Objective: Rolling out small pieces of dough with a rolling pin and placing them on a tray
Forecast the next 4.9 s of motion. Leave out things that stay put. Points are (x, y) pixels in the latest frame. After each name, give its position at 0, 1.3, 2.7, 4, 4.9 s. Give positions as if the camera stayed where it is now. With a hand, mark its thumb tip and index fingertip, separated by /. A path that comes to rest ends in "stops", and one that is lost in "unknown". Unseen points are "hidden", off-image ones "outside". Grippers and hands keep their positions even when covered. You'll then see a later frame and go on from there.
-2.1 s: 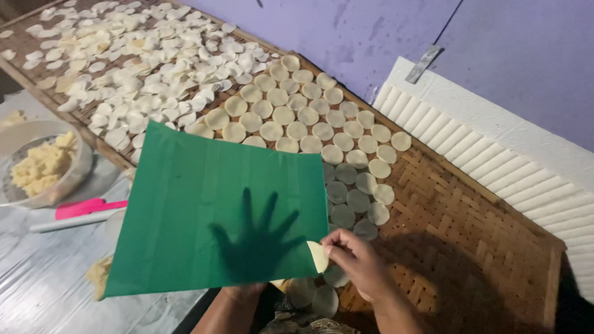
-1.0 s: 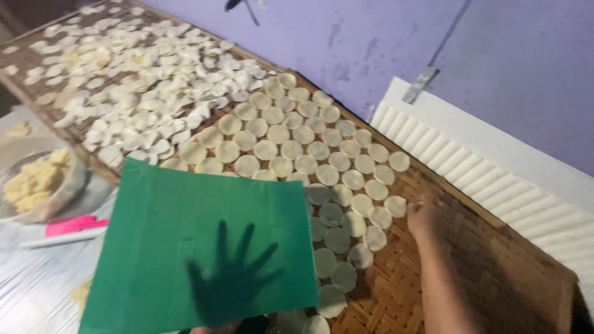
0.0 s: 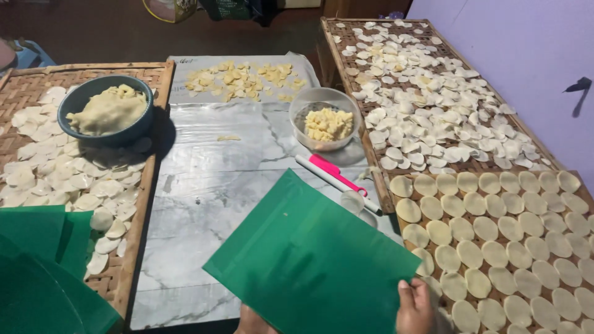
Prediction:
green plastic sheet: (311, 260) (220, 194) (235, 191) stops
white rolling pin: (336, 184) (336, 184) (319, 175) (247, 179) (240, 185)
right hand: (405, 287)/(407, 285) (269, 182)/(284, 160) (332, 208)/(335, 192) (256, 189)/(246, 175) (247, 178)/(263, 163)

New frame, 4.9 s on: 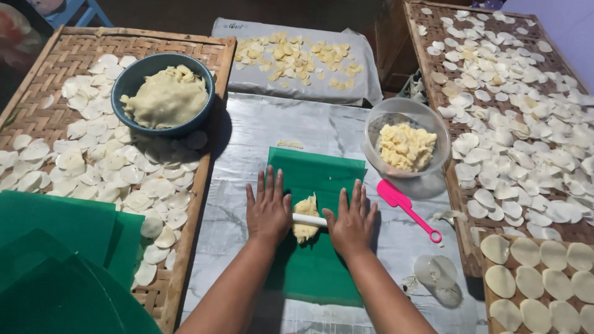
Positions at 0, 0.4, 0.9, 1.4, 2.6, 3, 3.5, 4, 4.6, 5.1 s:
white rolling pin: (316, 221) (315, 220) (314, 226) (311, 224) (314, 209) (314, 206) (314, 226) (318, 235) (314, 233) (308, 236)
left hand: (288, 199)/(279, 176) (288, 201)/(278, 179) (289, 206)/(278, 184) (288, 202)/(279, 180) (284, 199)/(277, 176) (287, 188)/(278, 167) (288, 204)/(281, 182) (286, 215)/(282, 189) (285, 221)/(280, 198) (286, 207)/(278, 182)
right hand: (324, 213)/(342, 195) (327, 209)/(343, 190) (330, 212)/(348, 195) (330, 207)/(348, 190) (320, 218)/(338, 192) (321, 205)/(336, 184) (322, 230)/(325, 210) (325, 236)/(343, 212) (331, 245)/(327, 230) (317, 224)/(335, 204)

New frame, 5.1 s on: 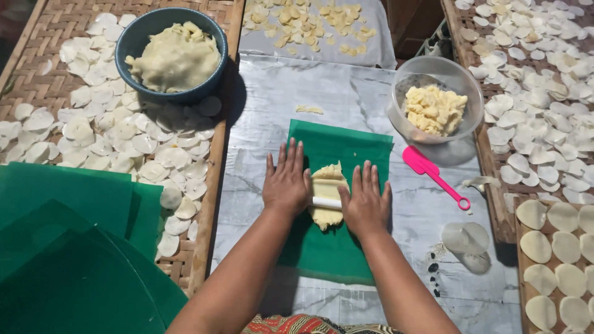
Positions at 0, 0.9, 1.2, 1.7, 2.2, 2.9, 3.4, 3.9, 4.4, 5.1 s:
white rolling pin: (330, 203) (338, 197) (333, 185) (333, 189) (335, 178) (325, 172) (322, 157) (322, 165) (320, 174) (330, 176)
left hand: (309, 173)/(300, 148) (311, 181)/(308, 157) (309, 153)/(300, 129) (308, 164)/(301, 141) (308, 162)/(302, 138) (287, 128)/(283, 114) (297, 140)/(291, 118) (297, 144)/(291, 123) (296, 147)/(287, 123) (296, 158)/(291, 130)
right hand: (341, 192)/(358, 172) (346, 200)/(363, 177) (346, 167)/(369, 148) (342, 185)/(357, 171) (358, 193)/(357, 177) (354, 186)/(350, 172) (333, 158)/(347, 146) (337, 154)/(350, 163) (334, 154)/(350, 133) (333, 177)/(346, 152)

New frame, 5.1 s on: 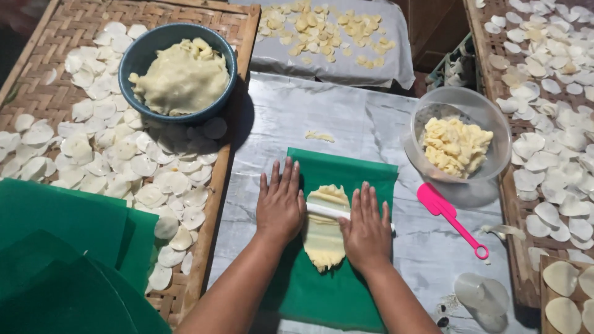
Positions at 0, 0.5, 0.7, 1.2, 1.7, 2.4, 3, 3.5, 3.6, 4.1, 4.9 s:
white rolling pin: (338, 215) (330, 219) (327, 217) (330, 208) (330, 212) (333, 233) (331, 249) (333, 247) (331, 249) (328, 253) (330, 246)
left hand: (302, 193)/(298, 163) (303, 197)/(301, 169) (302, 191)/(298, 162) (307, 176)/(299, 151) (307, 180)/(299, 153) (305, 194)/(295, 166) (301, 225)/(295, 195) (303, 226)/(297, 201) (302, 227)/(297, 202) (300, 225)/(292, 195) (302, 233)/(294, 205)
right hand: (340, 216)/(356, 190) (344, 205)/(355, 214) (345, 199)/(356, 177) (342, 185)/(358, 164) (344, 192)/(361, 169) (358, 208)/(375, 187) (353, 239)/(374, 217) (349, 242)/(366, 248) (348, 245)/(364, 254) (354, 238)/(372, 215) (351, 245)/(370, 222)

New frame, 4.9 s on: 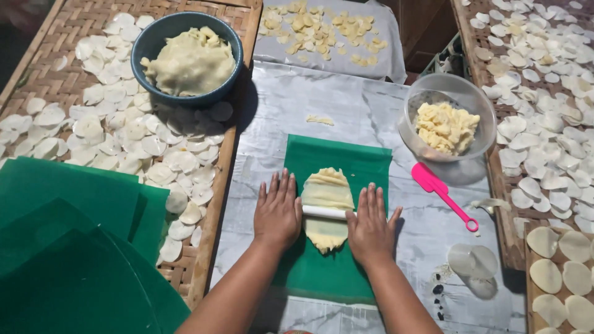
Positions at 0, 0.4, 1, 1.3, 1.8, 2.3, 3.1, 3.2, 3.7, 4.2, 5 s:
white rolling pin: (328, 213) (327, 190) (327, 176) (327, 166) (329, 171) (329, 161) (326, 159) (327, 162) (326, 145) (330, 133) (327, 234)
left hand: (302, 201)/(294, 176) (304, 146)/(295, 124) (301, 155)/(295, 132) (303, 126)/(295, 106) (303, 150)/(294, 126) (304, 136)/(294, 114) (302, 131)/(295, 108) (301, 136)/(294, 112) (299, 100)/(289, 86) (284, 114)/(278, 91) (302, 196)/(293, 171)
right hand: (348, 212)/(365, 191) (347, 159)/(363, 141) (346, 166)/(359, 146) (344, 139)/(358, 120) (342, 171)/(358, 147) (343, 169)/(352, 146) (341, 154)/(359, 134) (340, 161)/(358, 140) (340, 126)/(353, 117) (361, 156)/(361, 145) (347, 218)/(360, 196)

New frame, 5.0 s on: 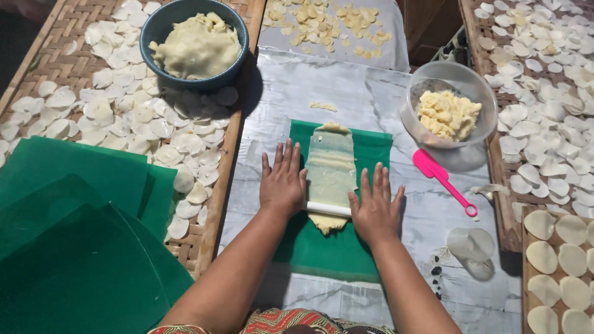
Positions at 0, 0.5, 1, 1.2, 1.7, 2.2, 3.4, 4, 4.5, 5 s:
white rolling pin: (329, 210) (331, 219) (325, 220) (330, 221) (330, 210) (317, 209) (324, 226) (324, 247) (335, 221) (329, 208)
left hand: (305, 172)/(298, 147) (316, 203)/(307, 169) (317, 241)/(312, 207) (314, 206)/(308, 178) (310, 188)/(304, 159) (319, 231)/(306, 195) (307, 218)/(301, 189) (297, 254)/(298, 228) (304, 207)/(303, 194) (311, 170)/(296, 147)
right hand: (350, 195)/(363, 174) (354, 200)/(364, 203) (357, 208)/(363, 219) (352, 212)/(360, 224) (350, 194)/(365, 169) (349, 226)/(348, 212) (343, 229)/(361, 203) (355, 265)/(355, 249) (365, 236)/(360, 221) (340, 194)/(355, 169)

